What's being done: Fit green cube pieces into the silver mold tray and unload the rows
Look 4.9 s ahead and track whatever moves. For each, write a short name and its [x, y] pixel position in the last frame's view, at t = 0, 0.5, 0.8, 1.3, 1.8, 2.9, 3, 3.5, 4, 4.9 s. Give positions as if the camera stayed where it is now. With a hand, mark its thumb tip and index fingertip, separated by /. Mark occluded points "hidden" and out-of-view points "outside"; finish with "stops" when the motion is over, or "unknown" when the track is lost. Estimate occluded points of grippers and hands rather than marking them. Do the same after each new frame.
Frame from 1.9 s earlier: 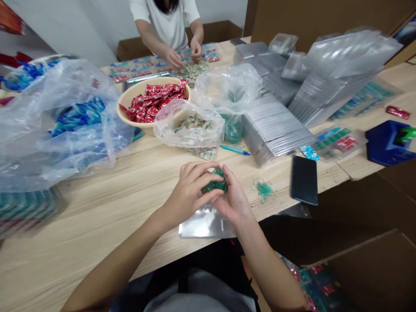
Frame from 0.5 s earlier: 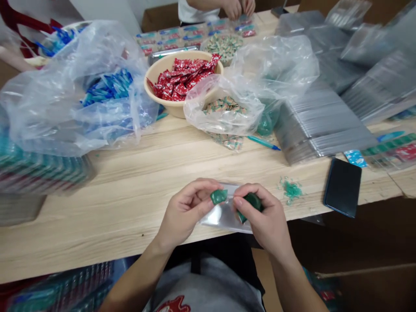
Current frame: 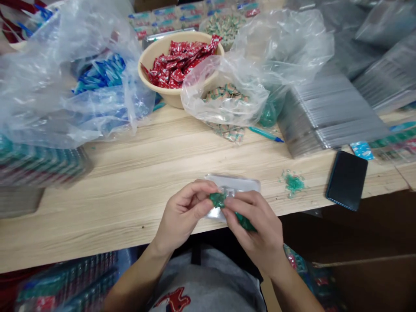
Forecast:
handful of green cube pieces: [246, 220] [266, 202] [264, 195] [254, 198] [248, 214] [280, 214] [275, 211] [268, 213] [267, 213] [257, 226]
green cube piece: [217, 200] [206, 190] [211, 192] [210, 189] hidden [210, 189] stops
green cube piece: hidden hidden hidden hidden [224, 207] [201, 189] [218, 195] [219, 187] [222, 191] [223, 191]
left hand: [212, 201]/[214, 191] [204, 193]/[210, 187] [210, 194]/[217, 188] [212, 194]/[223, 182] [220, 206]/[231, 202] [191, 188]/[195, 188] [207, 193]/[212, 193] [211, 187]/[213, 188] [218, 192]/[222, 192] [231, 214]/[238, 208]
right hand: [224, 208]/[219, 204] [269, 185]/[264, 186] [258, 196]/[262, 177] [246, 198]/[245, 184] [229, 212]/[231, 201] [260, 207]/[266, 208] [260, 206]/[266, 206] [254, 206]/[258, 207] [255, 207]/[256, 204] [234, 222]/[241, 216]

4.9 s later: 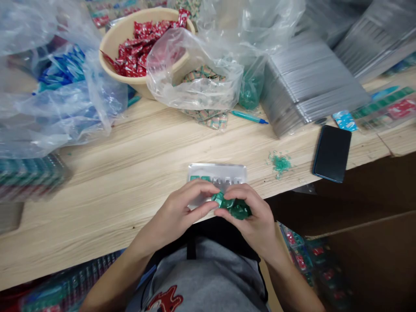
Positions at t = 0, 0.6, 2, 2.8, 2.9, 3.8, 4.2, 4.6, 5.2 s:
handful of green cube pieces: [239, 209] [269, 191] [259, 197] [248, 194] [254, 192] [251, 195] [266, 205] [261, 213] [256, 190]
green cube piece: [219, 199] [185, 184] hidden [216, 180] stops
green cube piece: hidden hidden [241, 191] [230, 183] [229, 180] hidden hidden [228, 181] [228, 181]
green cube piece: hidden hidden hidden hidden hidden hidden [243, 202] [242, 219] [238, 181]
left hand: [214, 201]/[220, 194] [186, 186]/[189, 184] [230, 193]/[238, 180] [221, 183]/[227, 184] [222, 177]/[228, 179] [246, 194]/[252, 184] [242, 206]/[239, 200] [242, 222]/[233, 223] [236, 174]/[240, 175]
right hand: [217, 208]/[223, 201] [255, 179]/[257, 183] [240, 193]/[240, 179] [234, 188]/[231, 182] [240, 184]/[237, 179] [241, 197]/[238, 170] [246, 202]/[243, 198] [245, 215]/[246, 220] [244, 183]/[243, 189]

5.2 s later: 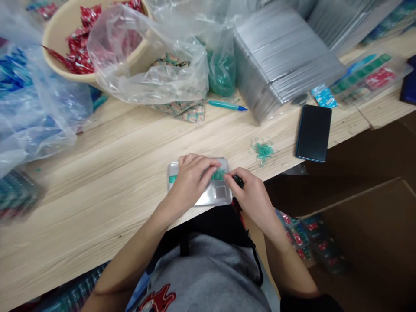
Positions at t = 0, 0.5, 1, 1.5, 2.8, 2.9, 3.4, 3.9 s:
clear plastic blister tray: [200, 182] [200, 182] [199, 183] [200, 177] [111, 139] stops
handful of green cube pieces: [238, 181] [241, 185] [248, 185] [241, 198] [208, 198] [208, 199] [216, 203] [263, 174]
green cube piece: [173, 179] [173, 179] [173, 179] [173, 173] [94, 145] stops
green cube piece: [185, 178] [185, 178] [185, 178] [185, 171] [101, 139] stops
green cube piece: [197, 177] [197, 177] [197, 177] [197, 169] [107, 132] stops
green cube piece: [208, 176] [208, 176] [208, 176] [209, 167] [115, 126] stops
green cube piece: [219, 174] [220, 175] [219, 175] [222, 164] [121, 120] stops
green cube piece: hidden hidden hidden hidden [197, 188] [191, 188] [187, 193] [159, 174]
left hand: [215, 168]/[220, 168] [218, 178]/[220, 172] [192, 200]/[191, 209] [182, 199]/[185, 205] [195, 190]/[199, 176] [190, 191]/[197, 176] [183, 196]/[190, 181] [166, 179]/[165, 170]
right hand: [225, 176]/[225, 182] [224, 181]/[220, 168] [229, 180]/[227, 169] [224, 195]/[225, 173] [204, 205]/[199, 150] [204, 202]/[194, 152] [191, 195]/[187, 189] [244, 164]/[245, 168]

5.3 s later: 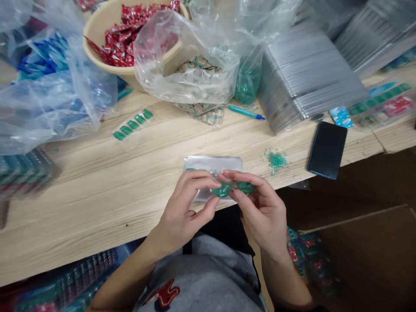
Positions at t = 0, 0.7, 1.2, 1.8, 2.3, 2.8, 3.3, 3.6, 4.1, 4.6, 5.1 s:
handful of green cube pieces: [244, 187] [228, 212] [226, 183] hidden hidden hidden hidden hidden hidden hidden hidden
green cube piece: [222, 190] [212, 218] [202, 172] stops
green cube piece: hidden hidden hidden [229, 177] [217, 194] [210, 171] [212, 172] stops
left hand: [214, 195]/[219, 187] [211, 225]/[212, 214] [196, 168]/[200, 167] [201, 175]/[210, 169] [211, 194]/[214, 192] [183, 178]/[189, 175] [192, 171]/[201, 167] [198, 112]/[210, 109] [263, 60]/[256, 61] [249, 63]/[249, 66] [238, 114]/[251, 117]
right hand: [231, 192]/[232, 177] [214, 215]/[213, 220] [213, 179]/[210, 173] [229, 183]/[226, 167] [220, 198]/[209, 182] [211, 172]/[206, 168] [207, 173]/[207, 171] [208, 174]/[208, 173] [241, 183]/[241, 167] [277, 180]/[273, 170] [252, 130]/[226, 131]

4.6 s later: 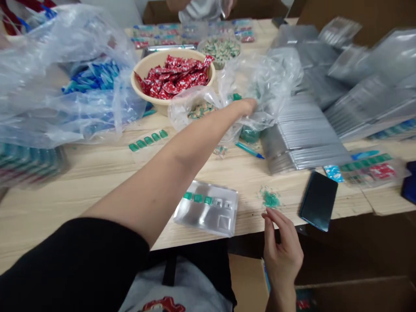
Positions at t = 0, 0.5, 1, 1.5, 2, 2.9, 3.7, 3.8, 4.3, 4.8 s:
handful of green cube pieces: hidden [234, 170] [217, 206] [225, 229] [217, 238] [247, 245] [243, 228] [242, 229] [248, 240] [250, 244]
green cube piece: hidden hidden [198, 197] [204, 206] [205, 208] [215, 210] [218, 205] stops
green cube piece: hidden hidden hidden hidden hidden hidden hidden hidden [230, 222] [229, 236]
left hand: [255, 112]/[255, 114] [238, 161]/[248, 165] [204, 205]/[208, 193] [198, 211]/[215, 198] [196, 215]/[215, 201] [211, 214]/[224, 205] [214, 207]/[226, 202] [218, 212]/[231, 206] [223, 222]/[226, 223] [222, 236]/[224, 244]
right hand: [266, 221]/[264, 211] [248, 172]/[227, 169] [225, 190]/[211, 189] [211, 214]/[207, 205] [211, 215]/[206, 203] [233, 230]/[232, 220] [238, 237]/[241, 207] [234, 237]/[239, 204] [233, 232]/[233, 216] [234, 234]/[232, 228]

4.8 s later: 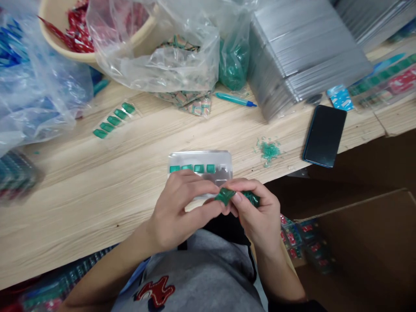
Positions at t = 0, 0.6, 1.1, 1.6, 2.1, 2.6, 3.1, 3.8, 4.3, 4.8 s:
handful of green cube pieces: [250, 198] [245, 206] [240, 208] [239, 205] [232, 212] [244, 210] [245, 205] [243, 209] [248, 201] [239, 177]
green cube piece: [225, 196] [224, 195] [219, 188] [215, 192] [211, 189] [212, 185] [217, 191] [216, 195] [222, 193] [221, 168]
left hand: [216, 198]/[220, 206] [218, 198]/[225, 190] [211, 191]/[220, 191] [205, 191]/[209, 197] [206, 193]/[213, 188] [200, 193]/[203, 193] [201, 192]/[210, 197] [205, 199]/[212, 201] [208, 204]/[217, 200] [199, 191]/[200, 197]
right hand: [230, 193]/[227, 188] [221, 201]/[219, 184] [220, 198]/[220, 191] [221, 194]/[217, 193] [219, 196]/[212, 199] [223, 196]/[221, 190] [227, 196]/[227, 196] [214, 206]/[211, 187] [226, 193]/[218, 184] [221, 171]/[214, 165]

